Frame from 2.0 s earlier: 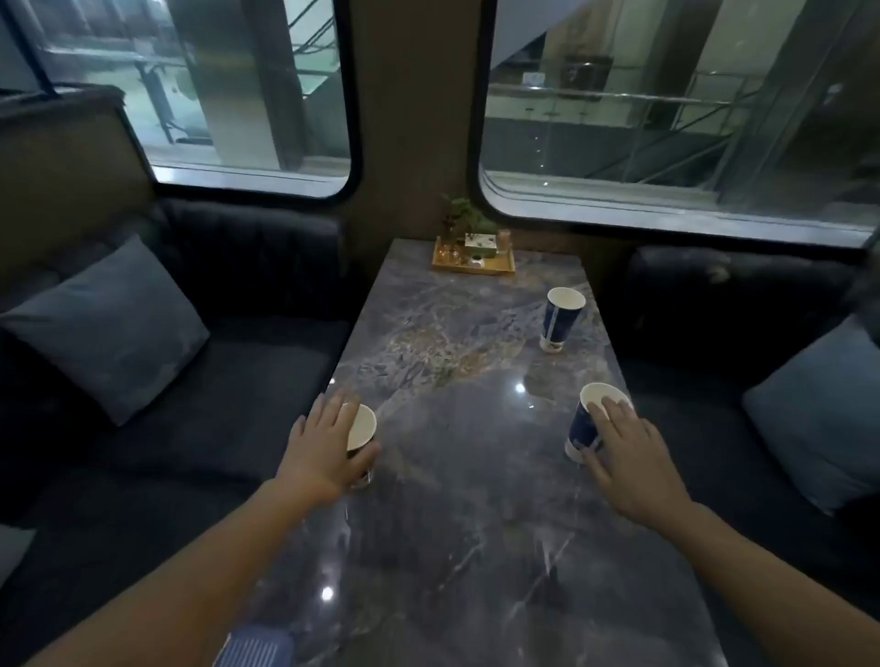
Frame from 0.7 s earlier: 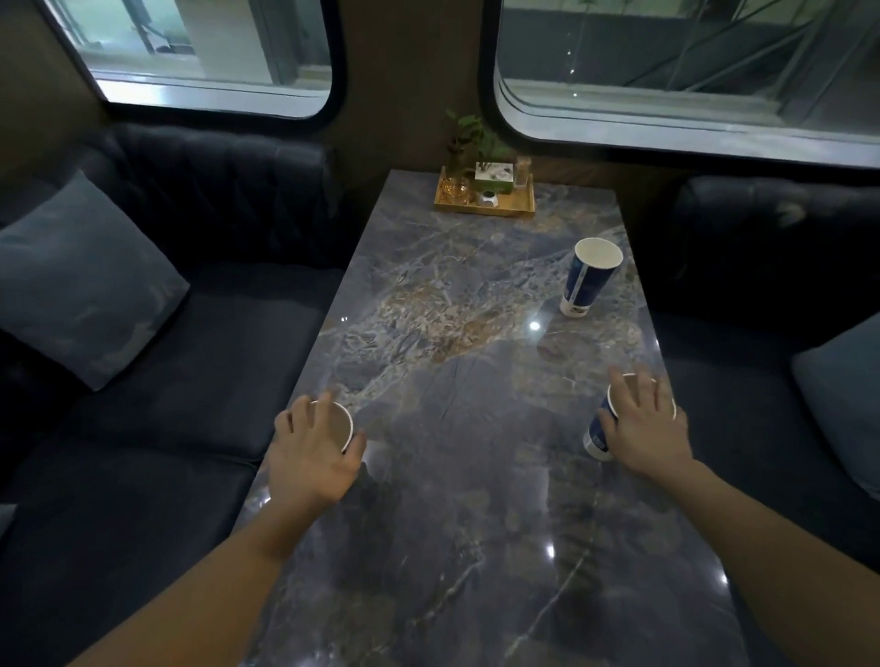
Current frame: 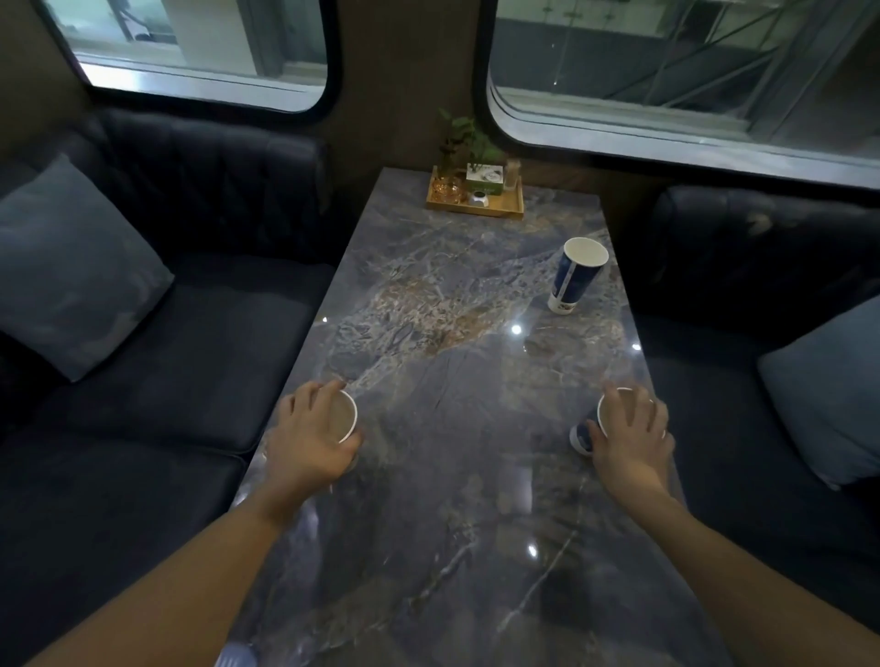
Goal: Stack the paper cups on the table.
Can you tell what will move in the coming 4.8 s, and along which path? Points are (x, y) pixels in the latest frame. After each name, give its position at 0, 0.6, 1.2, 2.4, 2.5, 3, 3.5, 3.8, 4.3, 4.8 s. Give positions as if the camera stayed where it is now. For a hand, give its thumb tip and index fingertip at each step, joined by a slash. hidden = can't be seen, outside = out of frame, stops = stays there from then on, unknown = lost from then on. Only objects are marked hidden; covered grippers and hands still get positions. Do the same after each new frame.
blue paper cup: (338, 421) (387, 453) (458, 494) (503, 539) (501, 541) (494, 540) (481, 554) (480, 559) (461, 553) (458, 537)
blue paper cup: (600, 424) (558, 492) (590, 516) (591, 538) (591, 540) (576, 552) (535, 548) (525, 547) (471, 545) (473, 520)
left hand: (360, 427)/(342, 382) (409, 478)/(378, 414) (478, 531)/(458, 450) (527, 549)/(528, 487) (527, 553)/(509, 456) (533, 584)/(523, 508) (520, 592)/(524, 522) (513, 595)/(518, 512) (471, 544)/(499, 519) (502, 558)/(495, 493)
right hand: (592, 428)/(610, 390) (585, 491)/(610, 449) (630, 531)/(668, 476) (634, 552)/(669, 489) (633, 554)/(667, 491) (592, 562)/(623, 500) (520, 564)/(558, 487) (507, 570)/(546, 483) (447, 542)/(451, 487) (466, 523)/(485, 461)

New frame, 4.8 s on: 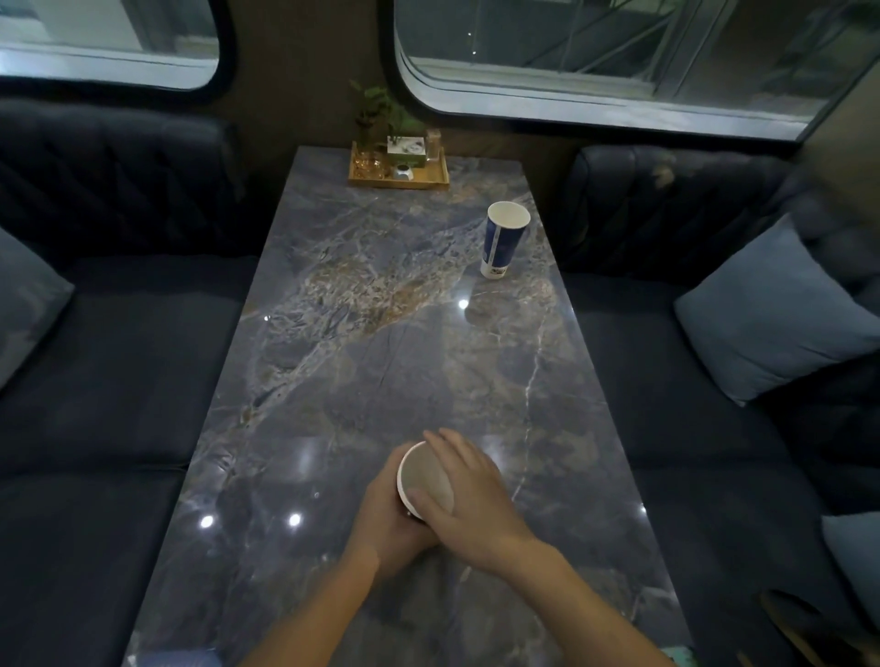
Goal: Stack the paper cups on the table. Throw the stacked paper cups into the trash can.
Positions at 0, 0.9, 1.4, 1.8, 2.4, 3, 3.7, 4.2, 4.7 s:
blue paper cup: (408, 501) (410, 394) (418, 378) (423, 369) (425, 366) (434, 430) (450, 623) outside outside
blue paper cup: (421, 481) (417, 373) (426, 358) (434, 349) (435, 346) (446, 411) (469, 600) outside outside
blue paper cup: (502, 238) (502, 238) (502, 238) (501, 233) (498, 247) (521, 355) (500, 549) outside outside
left hand: (453, 512)/(440, 453) (444, 405)/(416, 350) (451, 388)/(423, 340) (456, 383)/(430, 333) (456, 380)/(433, 331) (468, 453)/(447, 397) outside/(476, 546) outside outside
right hand: (412, 485)/(426, 425) (494, 359)/(497, 329) (506, 280)/(506, 256) (507, 241)/(510, 224) (512, 234)/(510, 239) (582, 353)/(573, 342) (555, 597)/(544, 585) outside outside

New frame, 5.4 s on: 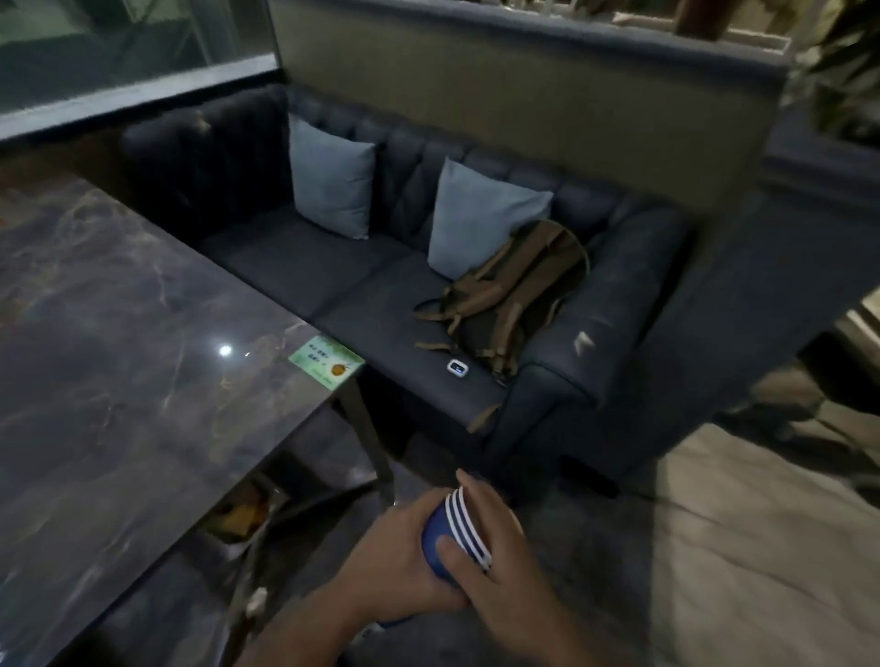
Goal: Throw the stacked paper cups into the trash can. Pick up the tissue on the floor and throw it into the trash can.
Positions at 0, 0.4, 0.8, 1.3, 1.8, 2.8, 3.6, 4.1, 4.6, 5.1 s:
blue paper cup: (439, 547) (491, 574) (466, 539) (432, 517) (442, 533) (441, 545) (446, 539) stops
blue paper cup: (463, 531) (544, 567) (518, 553) (479, 531) (486, 537) (463, 550) (468, 541) stops
blue paper cup: (473, 524) (565, 565) (530, 543) (481, 515) (487, 527) (468, 548) stops
left hand: (481, 583)/(479, 494) (517, 612)/(477, 538) (426, 527)/(420, 512) (389, 484)/(395, 483) (406, 506)/(411, 503) (439, 534)/(441, 529) (436, 535)/(442, 533) (385, 534)/(385, 535) (356, 558)/(361, 554) (287, 638)/(294, 640)
right hand: (438, 538)/(455, 466) (538, 562)/(569, 515) (492, 516)/(531, 497) (450, 479)/(483, 476) (470, 505)/(470, 514) (453, 531)/(454, 538) (459, 533)/(457, 539) (443, 526)/(445, 529) (422, 544)/(423, 535) (383, 571)/(389, 568)

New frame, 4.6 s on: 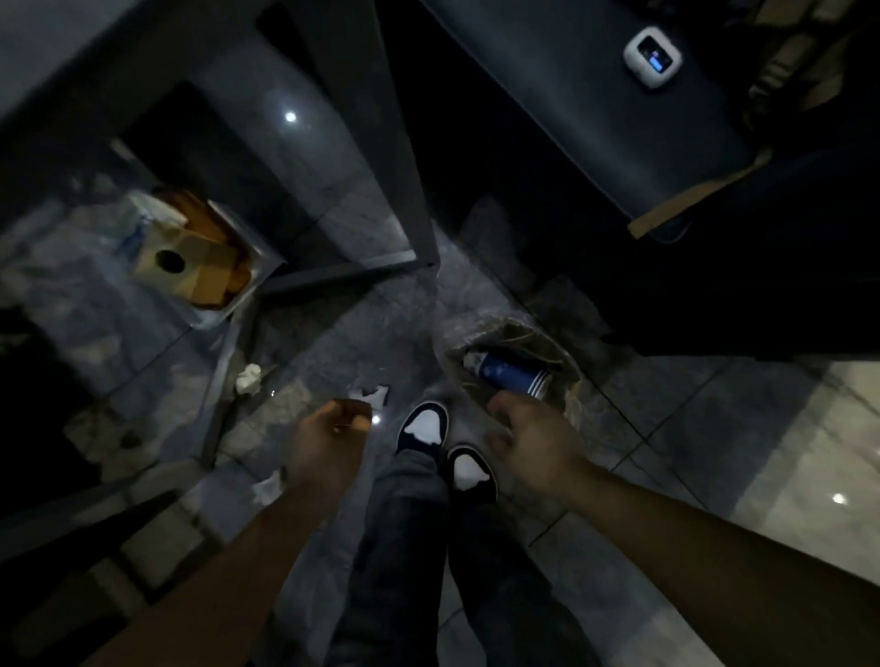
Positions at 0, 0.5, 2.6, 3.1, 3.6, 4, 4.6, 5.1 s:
crumpled white tissue: (268, 487) hidden hidden hidden hidden hidden (244, 426) (240, 432)
crumpled white tissue: (370, 399) (370, 399) (373, 408) hidden hidden hidden (269, 371) (264, 384)
left hand: (366, 418)/(376, 413) (238, 507)/(244, 524) unknown
right hand: (488, 429)/(492, 409) (411, 452)/(421, 443) (348, 434)/(356, 402) (356, 422)/(359, 409) (365, 395)/(360, 389) (310, 385)/(306, 380) (265, 378)/(257, 369) (260, 394)/(256, 387)

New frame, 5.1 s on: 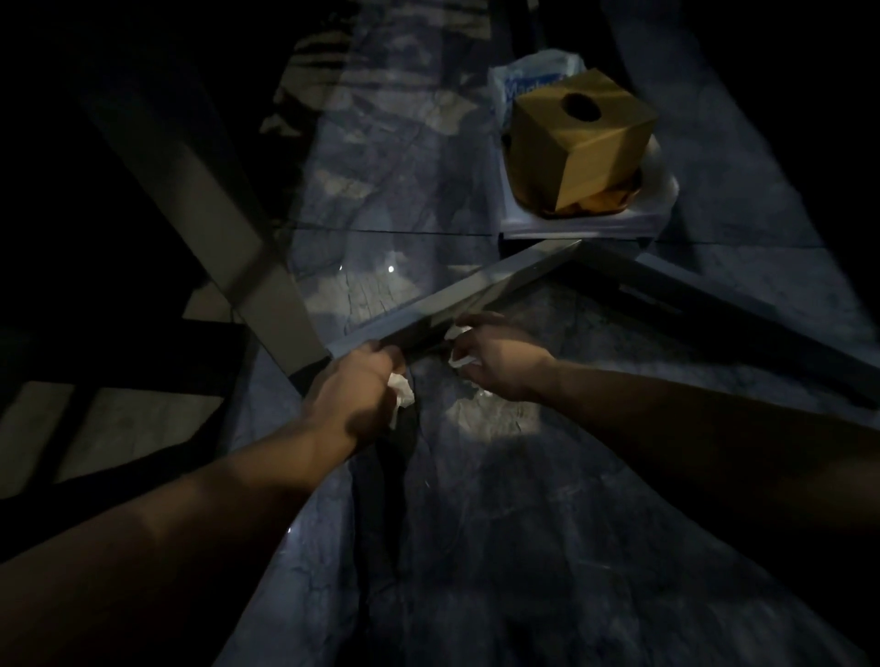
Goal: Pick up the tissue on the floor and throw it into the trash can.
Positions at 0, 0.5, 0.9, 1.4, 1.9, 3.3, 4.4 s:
crumpled white tissue: (400, 392) (409, 403) (423, 399) (456, 383) hidden outside outside
crumpled white tissue: (465, 362) (476, 379) (495, 369) (577, 353) (696, 361) outside outside
balled-up white tissue: (458, 334) hidden hidden hidden hidden outside outside
left hand: (397, 377)/(404, 364) (408, 402)/(417, 381) (421, 390)/(432, 385) (453, 379)/(468, 372) (578, 367)/(589, 364) outside outside
right hand: (457, 367)/(453, 355) (478, 375)/(464, 376) (500, 372)/(485, 369) (578, 353)/(560, 350) (681, 341)/(676, 338) outside outside

